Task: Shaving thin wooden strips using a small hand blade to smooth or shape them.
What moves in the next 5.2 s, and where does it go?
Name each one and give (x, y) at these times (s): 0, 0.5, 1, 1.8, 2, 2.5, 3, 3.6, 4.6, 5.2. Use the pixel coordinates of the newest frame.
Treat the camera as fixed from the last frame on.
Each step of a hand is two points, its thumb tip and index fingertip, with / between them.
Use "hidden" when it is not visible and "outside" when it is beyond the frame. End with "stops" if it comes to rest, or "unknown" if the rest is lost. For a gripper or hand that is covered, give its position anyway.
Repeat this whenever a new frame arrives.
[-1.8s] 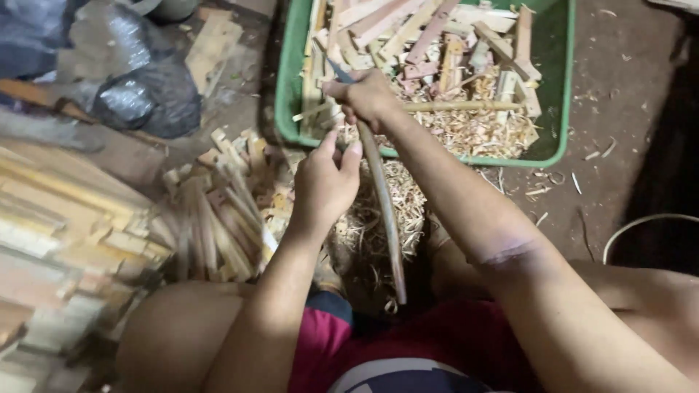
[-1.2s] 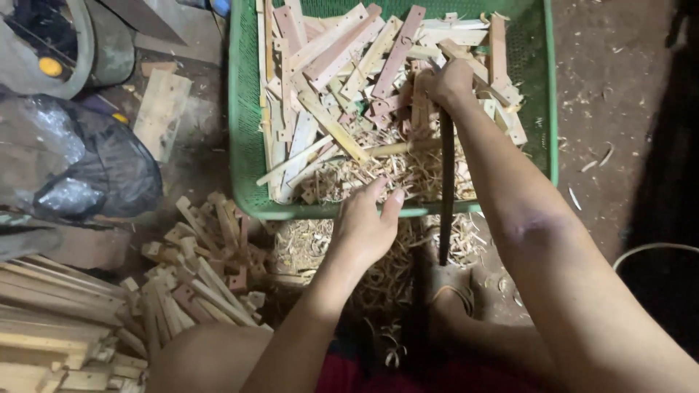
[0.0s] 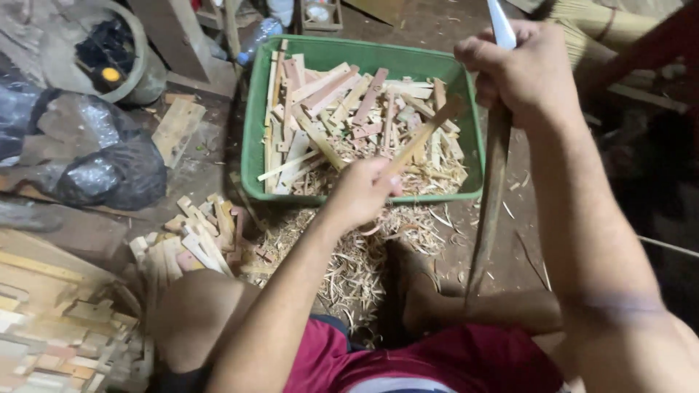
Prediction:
carving knife with long wooden handle: (497, 147) (691, 194) (533, 258) (515, 260) (520, 249) (517, 250) (519, 257) (513, 261) (502, 259) (509, 262)
pale notched wooden strip: (421, 139) (503, 137) (438, 188) (384, 204) (415, 188) (443, 194) (416, 192) (382, 207) (455, 228) (469, 229)
left hand: (403, 183)/(407, 183) (402, 214)/(407, 209) (439, 208)/(439, 196) (464, 201)/(415, 212) (443, 182)/(406, 205) (387, 199)/(383, 186) (427, 201)/(418, 199) (460, 207)/(412, 210) (448, 203)/(450, 203) (442, 199)/(449, 202)
right hand: (451, 50)/(468, 66) (576, 72)/(613, 78) (506, 154)/(474, 161) (465, 194)/(445, 177) (495, 179)/(480, 154) (492, 174)/(476, 175) (482, 185)/(465, 166) (457, 199)/(436, 181) (462, 190)/(452, 166) (465, 194)/(451, 167)

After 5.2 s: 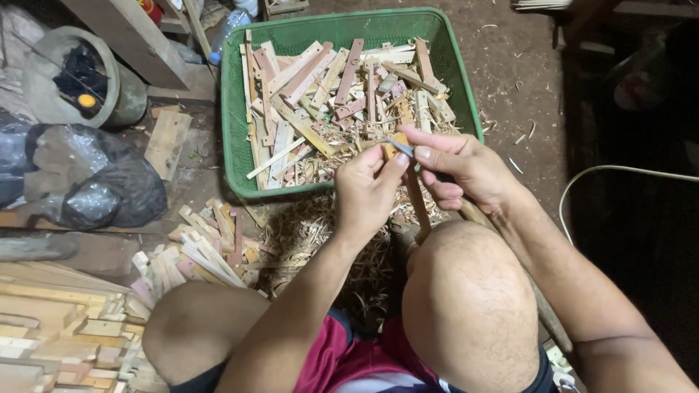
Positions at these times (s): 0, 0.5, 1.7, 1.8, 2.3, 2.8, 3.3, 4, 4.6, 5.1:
carving knife with long wooden handle: (478, 219) (491, 217) (521, 224) (518, 221) (521, 242) (525, 242) (534, 233) (514, 220) (520, 228) (517, 230)
pale notched wooden strip: (414, 191) (420, 176) (450, 185) (447, 193) (443, 103) (451, 127) (440, 148) (377, 160) (436, 140) (432, 161)
left hand: (398, 164)/(406, 166) (425, 188)/(416, 176) (412, 235)/(420, 222) (414, 232)/(428, 237) (408, 136)/(423, 128) (408, 162)/(425, 156) (412, 186)/(438, 192) (420, 139)/(409, 137) (425, 191)/(432, 175) (427, 211)/(421, 185)
right hand: (422, 155)/(406, 129) (439, 146)/(422, 129) (481, 160)/(462, 147) (480, 160)/(462, 151) (453, 176)/(435, 146) (459, 179)/(437, 156) (464, 171)/(443, 150) (476, 160)/(453, 137) (473, 163)/(455, 135) (459, 173)/(437, 150)

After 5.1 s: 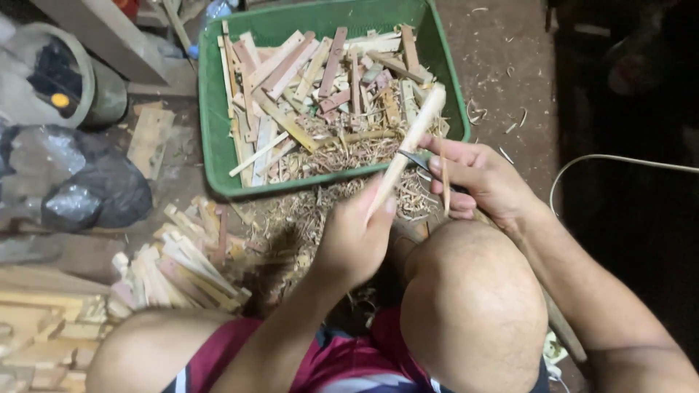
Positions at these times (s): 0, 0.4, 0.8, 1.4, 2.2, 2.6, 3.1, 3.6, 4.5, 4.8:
carving knife with long wooden handle: (491, 225) (499, 224) (494, 215) (522, 236) (499, 209) (506, 224) (496, 239) (494, 223) (493, 221) (496, 217)
pale notched wooden strip: (404, 153) (403, 160) (407, 160) (404, 217) (341, 218) (337, 174) (401, 151) (394, 228) (384, 181) (411, 191)
left hand: (397, 205)/(394, 178) (388, 214)/(383, 186) (388, 208)/(390, 189) (372, 265)/(379, 229) (332, 269)/(342, 259) (327, 212)/(347, 194) (389, 189)/(396, 165) (374, 258)/(384, 231) (399, 170)/(406, 186) (392, 246)/(392, 222)
right hand: (433, 165)/(413, 141) (439, 168)/(420, 143) (448, 160)/(465, 99) (460, 159)/(439, 136) (463, 145)/(445, 115) (457, 146)/(435, 130) (430, 167)/(453, 108) (454, 151)/(448, 127) (448, 153)/(430, 139) (455, 154)/(441, 139)

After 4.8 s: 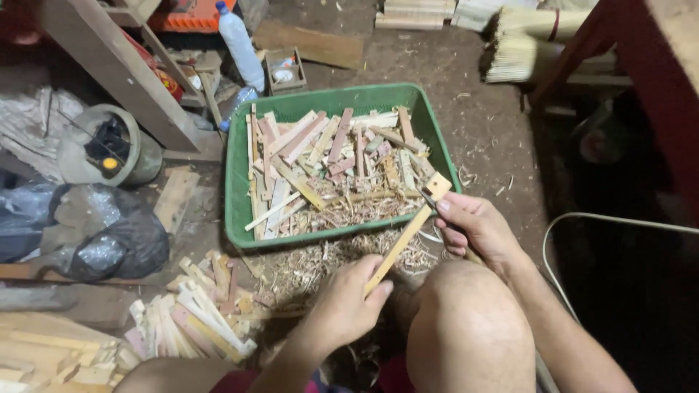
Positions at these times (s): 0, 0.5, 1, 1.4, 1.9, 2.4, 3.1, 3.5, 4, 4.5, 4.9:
carving knife with long wooden handle: (478, 260) (475, 271) (480, 273) (482, 275) (483, 268) (479, 264) (484, 268) (487, 272) (475, 259) (469, 270) (469, 270)
pale notched wooden strip: (403, 238) (399, 189) (405, 190) (399, 195) (390, 201) (355, 274) (393, 252) (383, 269) (388, 249) (398, 190) (397, 196)
left hand: (389, 287)/(388, 266) (397, 238)/(399, 232) (395, 237)/(391, 256) (390, 238)/(390, 248) (381, 247)/(381, 224) (356, 322)/(350, 332) (377, 300)/(373, 280) (360, 323)/(358, 306) (359, 283)/(369, 275) (374, 230)/(384, 211) (371, 235)/(382, 217)
right hand: (438, 207)/(426, 195) (417, 217)/(406, 190) (414, 221)/(399, 202) (414, 218)/(399, 202) (429, 211)/(415, 191) (438, 212)/(426, 186) (432, 217)/(416, 190) (437, 213)/(419, 194) (438, 203)/(423, 195) (411, 219)/(408, 181) (413, 222)/(408, 184)

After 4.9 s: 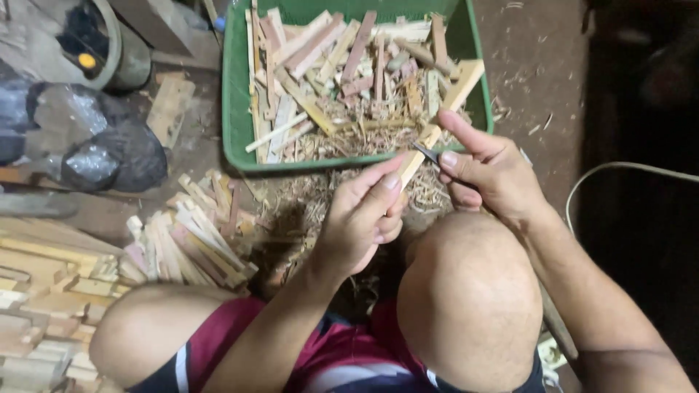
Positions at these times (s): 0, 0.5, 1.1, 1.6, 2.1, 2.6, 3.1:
carving knife with long wooden handle: (502, 226) (506, 234) (521, 212) (504, 235) (504, 213) (498, 222) (513, 247)
pale notched wooden strip: (433, 131) (434, 142) (366, 166) (422, 129) (407, 162) (393, 196) (428, 125)
left hand: (395, 177)/(409, 155) (400, 189)/(411, 163) (336, 225)/(350, 199) (397, 187)/(404, 181) (374, 221)/(372, 202) (367, 248)/(363, 232) (400, 184)/(408, 160)
right hand: (444, 164)/(445, 116) (446, 162)/(437, 133) (498, 138)/(490, 107) (434, 161)/(420, 130) (446, 158)/(427, 134) (450, 166)/(431, 148) (431, 171)/(418, 153)

